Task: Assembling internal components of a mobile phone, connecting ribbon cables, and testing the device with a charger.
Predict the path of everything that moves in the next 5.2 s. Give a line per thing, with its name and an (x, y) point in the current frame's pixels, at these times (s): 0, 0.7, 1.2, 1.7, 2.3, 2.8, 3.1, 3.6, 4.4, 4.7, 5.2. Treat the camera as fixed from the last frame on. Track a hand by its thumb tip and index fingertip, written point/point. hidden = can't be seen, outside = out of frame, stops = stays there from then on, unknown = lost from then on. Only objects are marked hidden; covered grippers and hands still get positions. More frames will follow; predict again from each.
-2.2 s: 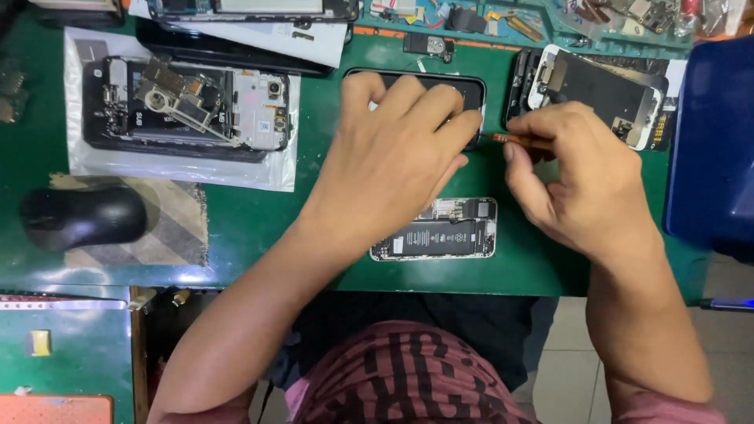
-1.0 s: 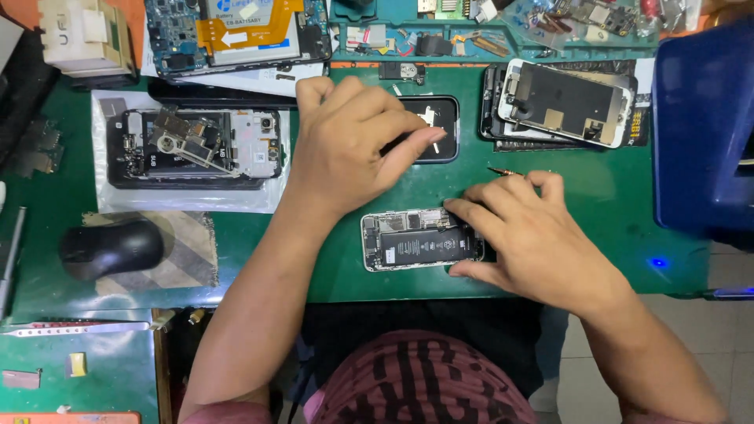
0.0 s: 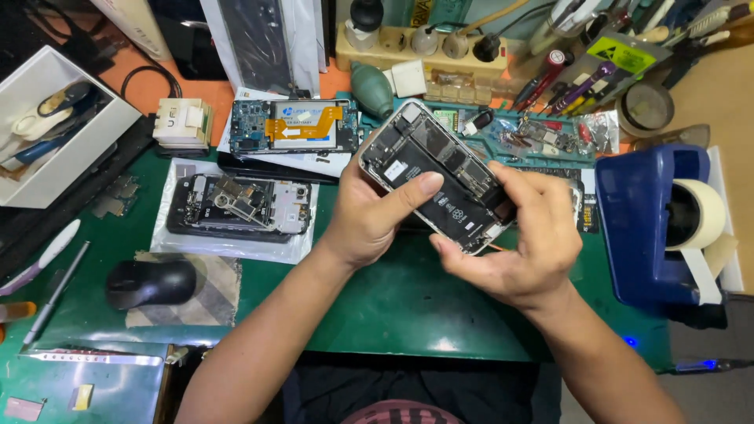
opened phone with exposed battery: (438, 177) (411, 190) (409, 192) (414, 183) (414, 184) (411, 189) (351, 157) (351, 147) (323, 131) (307, 128) (297, 121)
left hand: (433, 180)/(428, 140) (424, 176)/(421, 165) (423, 174)/(416, 164) (432, 197)/(408, 120) (431, 198)/(409, 118) (425, 177)/(409, 126) (363, 151)/(354, 133) (360, 127)/(347, 109) (314, 121)/(306, 90) (302, 121)/(293, 88) (288, 108)/(285, 82)
right hand: (432, 234)/(494, 170) (427, 232)/(433, 194) (422, 235)/(429, 197) (429, 226)/(429, 190) (426, 229)/(429, 190) (480, 204)/(461, 184) (534, 164)/(525, 161) (438, 245)/(448, 259) outside (22, 302)/(34, 303) outside

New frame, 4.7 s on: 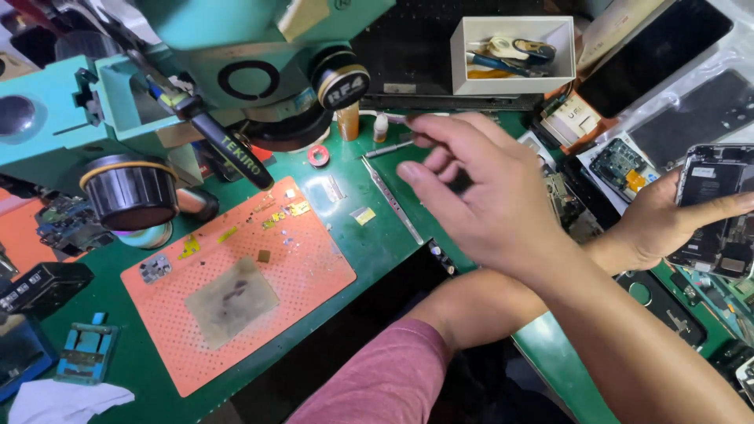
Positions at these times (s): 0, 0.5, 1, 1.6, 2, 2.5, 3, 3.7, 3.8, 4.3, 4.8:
opened phone with exposed battery: (719, 210) (703, 196) (707, 202) (712, 202) (721, 209) outside outside outside outside outside outside
metal SIM ejector pin: hidden hidden hidden hidden (624, 271) outside outside outside outside outside outside
left hand: (743, 207)/(752, 182) (727, 189)/(733, 170) (731, 197)/(736, 177) (739, 195)/(744, 174) (750, 201)/(736, 190) outside outside outside outside outside outside
right hand: (494, 153)/(516, 163) (355, 112)/(360, 103) (371, 103)/(356, 87) (377, 96)/(378, 79) (675, 257)/(667, 245) outside outside outside outside outside outside

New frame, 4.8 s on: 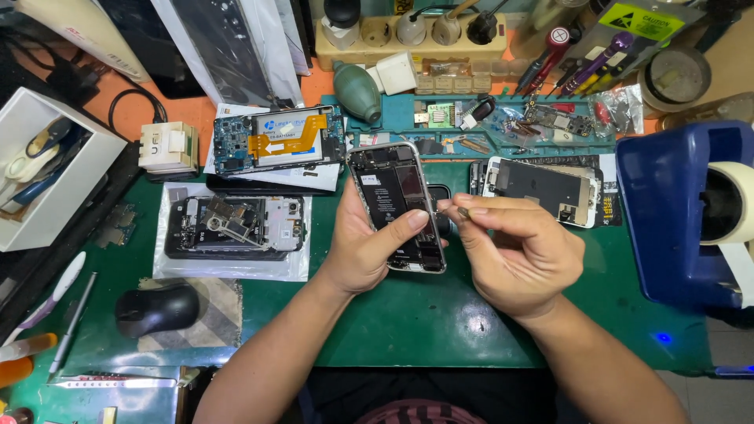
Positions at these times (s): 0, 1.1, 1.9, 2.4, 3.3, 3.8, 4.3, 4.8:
opened phone with exposed battery: (397, 207) (360, 180) (390, 195) (317, 157) (322, 160) (318, 160) (313, 163) (331, 173)
metal SIM ejector pin: (462, 212) (410, 280) (410, 280) (410, 280) (425, 164) (441, 51) outside hidden
small white SIM tray: hidden hidden (429, 195) (432, 188) (396, 217) stops
left hand: (426, 220)/(401, 173) (380, 184)/(359, 143) (407, 196)/(394, 160) (342, 152)/(311, 121) (350, 158)/(317, 127) (339, 154)/(312, 126) (332, 157)/(306, 125) (351, 165)/(321, 130)
right hand: (449, 211)/(472, 221) (414, 262)/(410, 257) (437, 200)/(435, 194) (435, 186)/(437, 184) (406, 286)/(406, 281) (452, 58)/(450, 25) outside (450, 163)/(447, 173)

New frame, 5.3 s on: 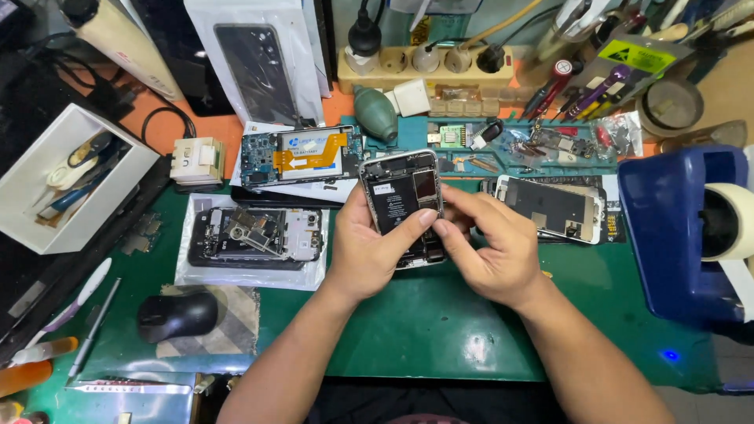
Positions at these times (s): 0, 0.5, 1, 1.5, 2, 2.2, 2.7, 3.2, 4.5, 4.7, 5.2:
opened phone with exposed battery: (404, 210) (408, 206) (424, 221) (430, 236) (429, 241) (427, 241) (433, 240) (437, 240) (394, 177) (395, 178) (399, 182)
left hand: (427, 216)/(407, 182) (412, 201)/(411, 180) (429, 218)/(436, 191) (431, 232)/(450, 213) (430, 235)/(450, 220) (430, 236)/(445, 228) (435, 233)/(451, 205) (435, 234)/(452, 213) (398, 193)/(398, 166) (400, 197)/(404, 175) (405, 198)/(409, 180)
right hand: (442, 220)/(442, 191) (440, 219)/(443, 191) (464, 190)/(468, 178) (453, 196)/(460, 193) (448, 199)/(456, 195) (453, 199)/(457, 196) (447, 201)/(451, 194) (445, 199)/(451, 199) (482, 247)/(471, 211) (476, 250)/(465, 213) (484, 252)/(469, 213)

